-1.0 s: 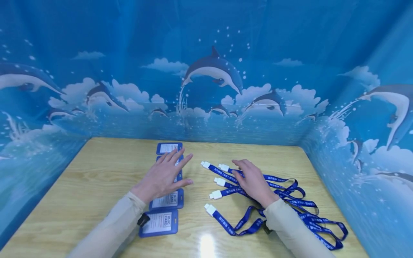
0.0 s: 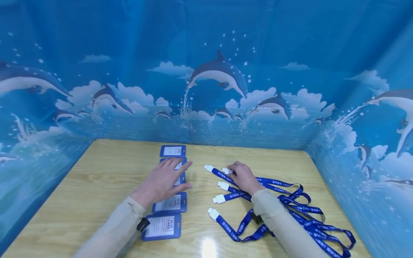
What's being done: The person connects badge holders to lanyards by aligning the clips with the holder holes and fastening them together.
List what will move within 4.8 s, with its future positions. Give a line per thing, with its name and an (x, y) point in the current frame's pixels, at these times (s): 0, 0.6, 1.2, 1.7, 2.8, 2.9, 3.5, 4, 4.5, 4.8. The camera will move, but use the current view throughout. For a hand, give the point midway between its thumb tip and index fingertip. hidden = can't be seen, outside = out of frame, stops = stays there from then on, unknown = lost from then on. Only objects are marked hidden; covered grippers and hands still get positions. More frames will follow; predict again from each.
blue badge holder: (173, 151) (173, 151) (174, 151) hidden (185, 155) (188, 156) (192, 157) (194, 157) (198, 157) (198, 157)
blue lanyard with white clip: (274, 182) (273, 178) (270, 172) (269, 172) (264, 168) (264, 168) (262, 167) stops
left hand: (192, 173) (182, 166) (182, 162) unknown
right hand: (226, 172) (225, 168) (222, 167) (221, 165) (217, 163) (217, 163) (215, 162) stops

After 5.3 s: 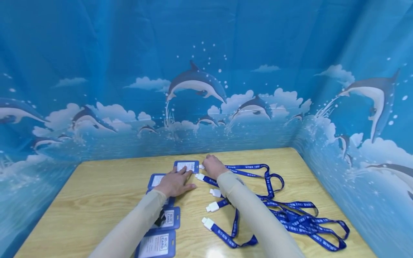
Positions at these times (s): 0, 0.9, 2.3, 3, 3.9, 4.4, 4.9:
blue badge holder: (159, 180) (159, 180) (159, 180) (161, 182) (169, 183) (174, 183) (177, 182)
blue lanyard with white clip: (212, 182) hidden hidden (208, 181) (208, 182) (207, 182) (204, 182)
left hand: (193, 178) (194, 178) (180, 164) (172, 185) (180, 188) (185, 189) (187, 189)
right hand: (203, 169) (201, 167) (200, 173) (202, 181) (203, 181) (200, 182) (198, 181)

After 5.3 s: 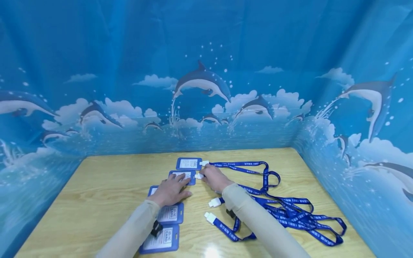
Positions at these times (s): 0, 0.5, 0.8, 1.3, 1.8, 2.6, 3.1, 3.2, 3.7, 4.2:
blue badge holder: (161, 193) (161, 193) (161, 193) (161, 193) (161, 193) (161, 193) (164, 194) (164, 194) (166, 194) (171, 194)
blue lanyard with white clip: (206, 177) (205, 176) (203, 174) (205, 175) (216, 182) stops
right hand: (199, 177) (199, 176) (199, 176) (201, 174) (213, 167) (216, 187) (216, 190) (216, 190) (213, 190) (211, 191)

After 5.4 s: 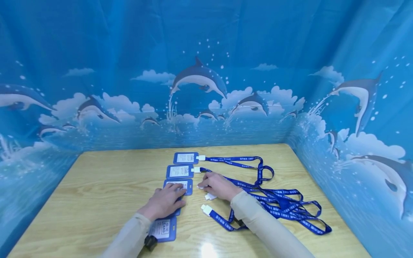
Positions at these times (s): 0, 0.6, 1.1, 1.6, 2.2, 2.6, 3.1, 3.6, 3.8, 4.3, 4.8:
blue badge holder: (165, 207) (165, 207) (165, 207) (165, 207) (165, 207) (165, 207) (165, 207) (166, 204) (166, 204) (169, 204) (172, 203)
left hand: (186, 197) (189, 196) (191, 195) (192, 194) (192, 192) (188, 189) (176, 207) (175, 211) (175, 211) (177, 212) (180, 214)
right hand: (199, 189) (196, 188) (197, 188) (197, 188) (198, 181) (207, 181) (208, 196) (209, 198) (209, 197) (208, 196) (206, 197)

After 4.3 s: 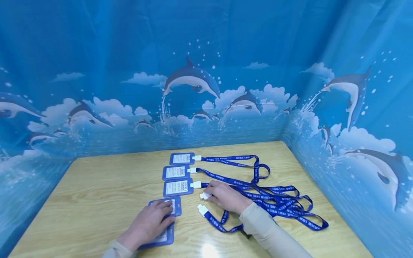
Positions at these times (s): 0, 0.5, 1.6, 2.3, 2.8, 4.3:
blue badge holder: (165, 207) (169, 206) (177, 206) stops
blue lanyard with white clip: (212, 196) (210, 196) (208, 199) (204, 200) (203, 200) (214, 200)
left hand: (174, 215) (177, 216) (184, 218) (186, 217) (189, 216) (182, 217)
right hand: (204, 197) (203, 198) (200, 200) (196, 202) (196, 202) (196, 209)

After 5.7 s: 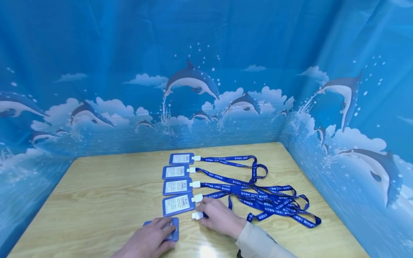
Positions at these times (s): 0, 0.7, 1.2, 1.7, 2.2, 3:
blue badge holder: (161, 230) (169, 230) (171, 229) stops
blue lanyard with white clip: (216, 219) (214, 222) (212, 223) (248, 217) stops
right hand: (196, 217) (194, 223) (192, 224) stops

